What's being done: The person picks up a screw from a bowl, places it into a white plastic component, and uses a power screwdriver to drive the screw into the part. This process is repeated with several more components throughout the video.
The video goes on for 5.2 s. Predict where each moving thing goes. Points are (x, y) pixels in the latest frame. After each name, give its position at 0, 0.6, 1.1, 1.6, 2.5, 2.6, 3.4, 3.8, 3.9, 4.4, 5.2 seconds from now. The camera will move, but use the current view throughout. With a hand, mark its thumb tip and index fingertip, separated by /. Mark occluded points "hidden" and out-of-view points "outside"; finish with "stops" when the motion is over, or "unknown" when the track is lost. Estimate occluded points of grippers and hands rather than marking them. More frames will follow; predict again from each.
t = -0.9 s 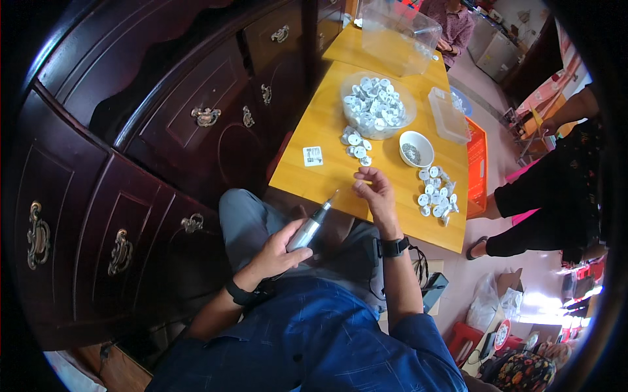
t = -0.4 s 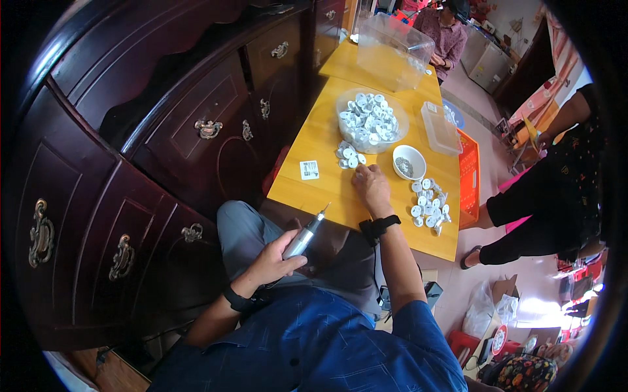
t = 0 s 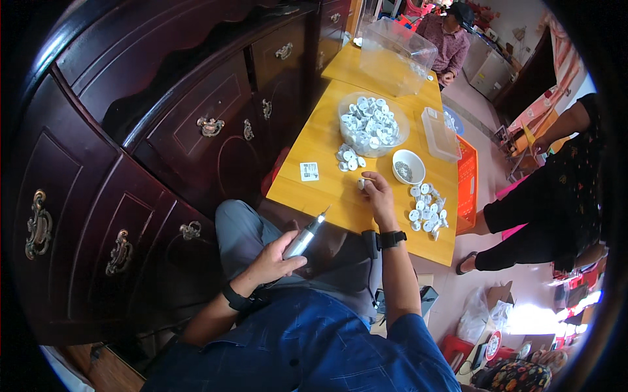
silver power screwdriver: (303, 239) (305, 236) (302, 235) (302, 236) (301, 237) (301, 237) (301, 237) (302, 237) (302, 237) (304, 239) (289, 239)
white plastic component: (361, 183) (346, 197) (336, 199) (334, 201) (330, 204) (330, 204) (329, 206) (329, 206) (329, 206) (359, 201) (375, 212)
right hand: (365, 180)/(362, 176) (340, 197)/(340, 190) (333, 199)/(330, 193) (330, 202)/(329, 194) (328, 205)/(327, 200) (328, 205)/(327, 200) (327, 206)/(327, 202) (327, 208)/(327, 204) (327, 208)/(327, 204) (359, 200)/(358, 198) (333, 163)/(339, 146)

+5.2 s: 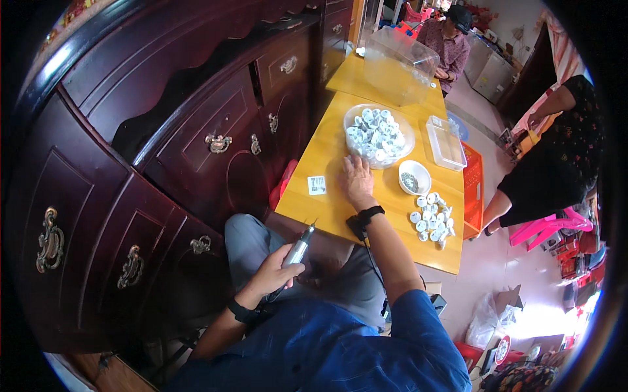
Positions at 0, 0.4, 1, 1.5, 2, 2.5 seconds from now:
handful of white plastic components: (353, 160) (353, 171) (352, 189) (352, 204) stops
right hand: (340, 175)/(345, 158) (343, 186)/(345, 179) (331, 173)/(337, 166) (356, 203)/(356, 193) (409, 179)/(412, 176) (399, 179)/(400, 178)

